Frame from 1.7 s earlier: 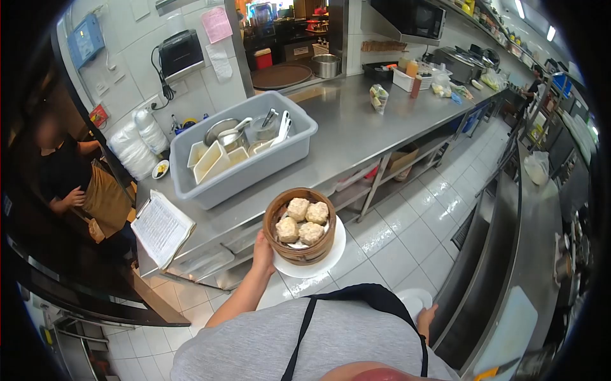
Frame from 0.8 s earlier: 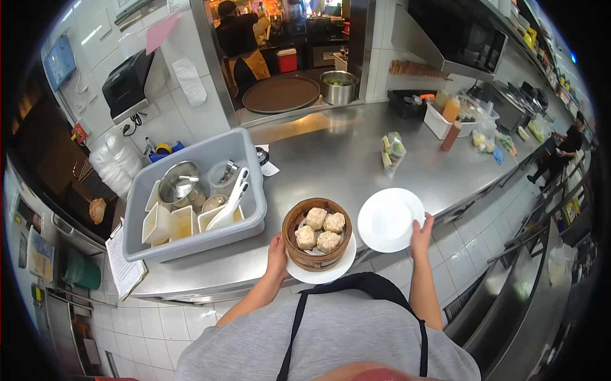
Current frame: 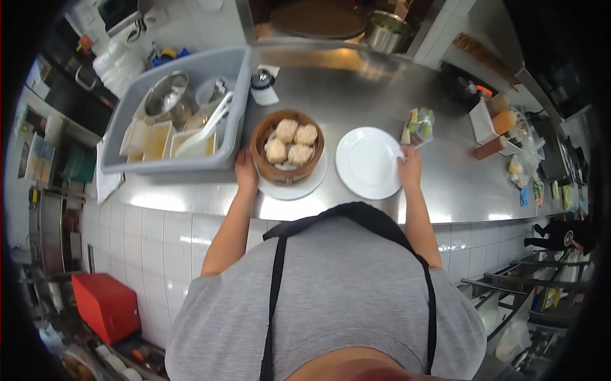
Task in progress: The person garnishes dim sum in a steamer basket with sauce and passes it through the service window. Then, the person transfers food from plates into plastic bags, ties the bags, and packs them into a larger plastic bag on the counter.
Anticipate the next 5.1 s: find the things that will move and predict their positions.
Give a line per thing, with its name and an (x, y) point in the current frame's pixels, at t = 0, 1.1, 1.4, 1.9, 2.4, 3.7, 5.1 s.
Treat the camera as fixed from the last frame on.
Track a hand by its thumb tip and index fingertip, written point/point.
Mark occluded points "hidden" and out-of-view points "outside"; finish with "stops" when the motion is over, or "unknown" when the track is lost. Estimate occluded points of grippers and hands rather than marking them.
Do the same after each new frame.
bamboo steamer with four dumplings: (287, 144) (298, 119) (292, 145) (297, 140) stops
bamboo steamer with yellow food: (289, 177) (301, 166) stops
left hand: (247, 151)/(254, 148) (279, 157)/(258, 107) (278, 180)/(260, 135) (287, 177)/(265, 135) (300, 179)/(264, 136) (319, 203)/(282, 223) (260, 173)/(246, 169)
right hand: (399, 160)/(403, 150) (325, 150)/(332, 94) (316, 173)/(322, 121) (327, 171)/(335, 116) (335, 174)/(342, 117) (521, 174)/(521, 170) (504, 120)/(505, 114)

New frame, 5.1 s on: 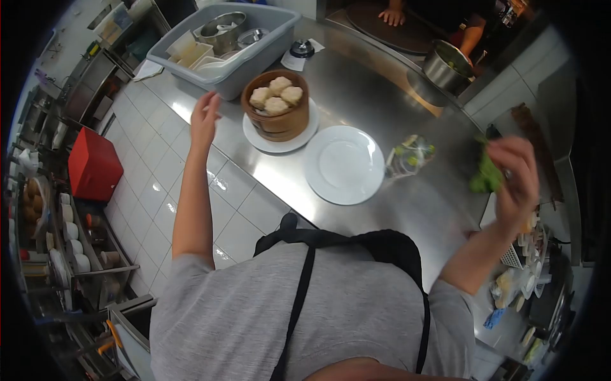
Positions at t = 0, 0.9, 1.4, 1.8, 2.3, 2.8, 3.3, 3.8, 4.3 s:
bamboo steamer with four dumplings: (275, 99) (246, 30) (256, 67) (280, 95) (281, 98) (275, 96) (268, 92) (268, 92) (298, 75)
bamboo steamer with yellow food: (282, 128) (282, 128) (282, 128) (282, 128) (282, 128) (282, 128) (282, 128) (282, 128) (296, 113)
round white plate: (282, 128) (282, 128) (282, 128) (282, 128) (282, 128) (282, 128) (282, 128) (282, 128) (298, 112)
green herb sprig: (487, 172) (276, 99) hidden hidden hidden hidden hidden hidden hidden
squeeze bottle of red-brown sauce: (488, 238) (488, 238) (488, 238) (488, 238) (484, 237) (417, 146) (301, 75) (344, 79) (475, 188)
left hand: (219, 99)/(217, 94) (224, 19)/(225, 22) (238, 52)/(236, 57) (260, 80)/(257, 82) (262, 79)/(258, 82) (257, 79)/(257, 83) (237, 86)/(240, 84) (239, 119)/(239, 121) (274, 118)/(273, 118)
right hand: (491, 164)/(493, 152) (290, 96)/(289, 92) (313, 90)/(311, 81) (486, 209)/(493, 204) (490, 227)/(504, 231) (397, 149)/(405, 115) (300, 84)/(302, 68) (316, 86)/(319, 64) (473, 178)/(495, 171)

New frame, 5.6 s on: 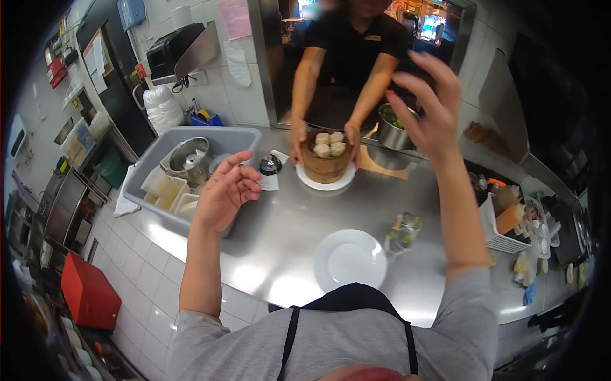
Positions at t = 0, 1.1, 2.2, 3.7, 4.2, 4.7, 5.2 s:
round white plate: (350, 263) (350, 263) (350, 263) (338, 260) (307, 258) (273, 259) (270, 261)
white paper order ticket: hidden (202, 148) (270, 179) (259, 191) stops
clear bag of vegetables: (403, 233) (403, 233) (403, 233) (403, 233) (399, 229) (306, 192) (306, 196)
left hand: (237, 169)/(251, 157) (178, 159)/(179, 144) (246, 181)/(247, 148) (264, 259)/(279, 218) (277, 255)/(275, 243) (243, 260)/(242, 247) (250, 249)/(245, 244)
right hand: (397, 96)/(403, 81) (217, 157)/(203, 150) (276, 186)/(278, 177) (357, 275)/(372, 272) (385, 232)/(409, 217) (286, 207)/(305, 178) (477, 259)/(505, 277)

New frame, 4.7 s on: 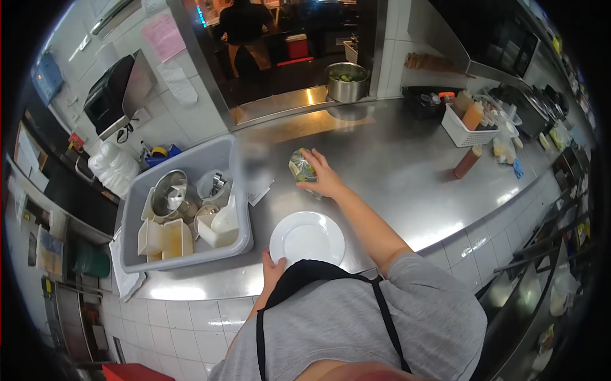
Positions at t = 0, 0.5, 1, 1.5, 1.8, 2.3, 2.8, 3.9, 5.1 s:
round white plate: (306, 244) (308, 245) (307, 243) (302, 241) (308, 242) (314, 242) (313, 280) outside outside
squeeze bottle of red-brown sauce: (468, 162) (468, 162) (463, 157) (474, 173) (490, 182) (518, 114) (494, 103) hidden hidden
left hand: (283, 259)/(274, 249) (287, 244)/(276, 243) (283, 244)/(274, 246) (280, 244)/(278, 245) (280, 243)/(276, 244) (304, 244)/(293, 251) (299, 299)/(292, 300) outside outside
right hand: (301, 187)/(305, 153) (468, 155)/(495, 158) (463, 144)/(474, 140) (474, 162)/(489, 161) (494, 169)/(508, 168) (516, 109)/(526, 110) (492, 98)/(498, 97) (432, 115)/(432, 108) (143, 371)/(141, 369)

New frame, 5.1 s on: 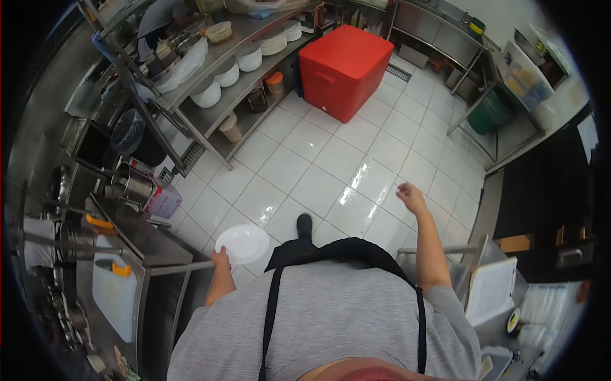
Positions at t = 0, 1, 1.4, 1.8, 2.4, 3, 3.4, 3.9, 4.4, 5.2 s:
round white plate: (242, 245) (298, 65) (305, 25) (298, 28) (298, 29) (295, 27) hidden hidden hidden hidden
left hand: (223, 243)/(219, 245) (284, 68)/(280, 74) (297, 32)/(298, 33) (294, 31)/(295, 31) (295, 28)/(298, 31) (307, 41)/(309, 45) (401, 49)/(408, 56) (340, 12)/(337, 9) (434, 96)/(433, 99) (409, 362)/(419, 374)
right hand: (396, 193)/(399, 188) (379, 91)/(381, 94) (371, 80)/(373, 84) (354, 80)/(357, 86) (353, 63)/(358, 69) (351, 76)/(354, 83) (312, 147)/(311, 155) (299, 178)/(296, 183) (324, 218)/(318, 222) (277, 321)/(275, 320)

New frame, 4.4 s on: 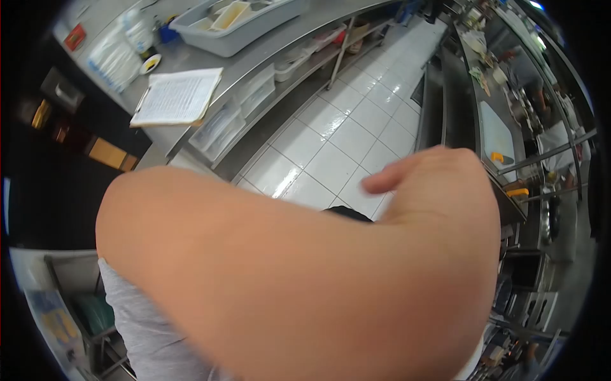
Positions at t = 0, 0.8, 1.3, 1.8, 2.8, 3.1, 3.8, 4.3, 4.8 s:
gray plastic tub of dishes: (239, 21) (239, 21) (239, 21) (246, 16) (265, 27) stops
silver service bell: hidden hidden hidden hidden outside (258, 0) outside stops
left hand: (419, 243)/(453, 208) (286, 58)/(278, 43) (271, 23)/(271, 15) (200, 33)/(185, 38) (258, 52)/(250, 62) stops
right hand: (349, 212)/(352, 209) (380, 124)/(381, 126) (375, 125)/(379, 130) outside outside (261, 4)/outside (252, 3)/(250, 0) (264, 7)/(259, 9) (254, 12)/(250, 13)

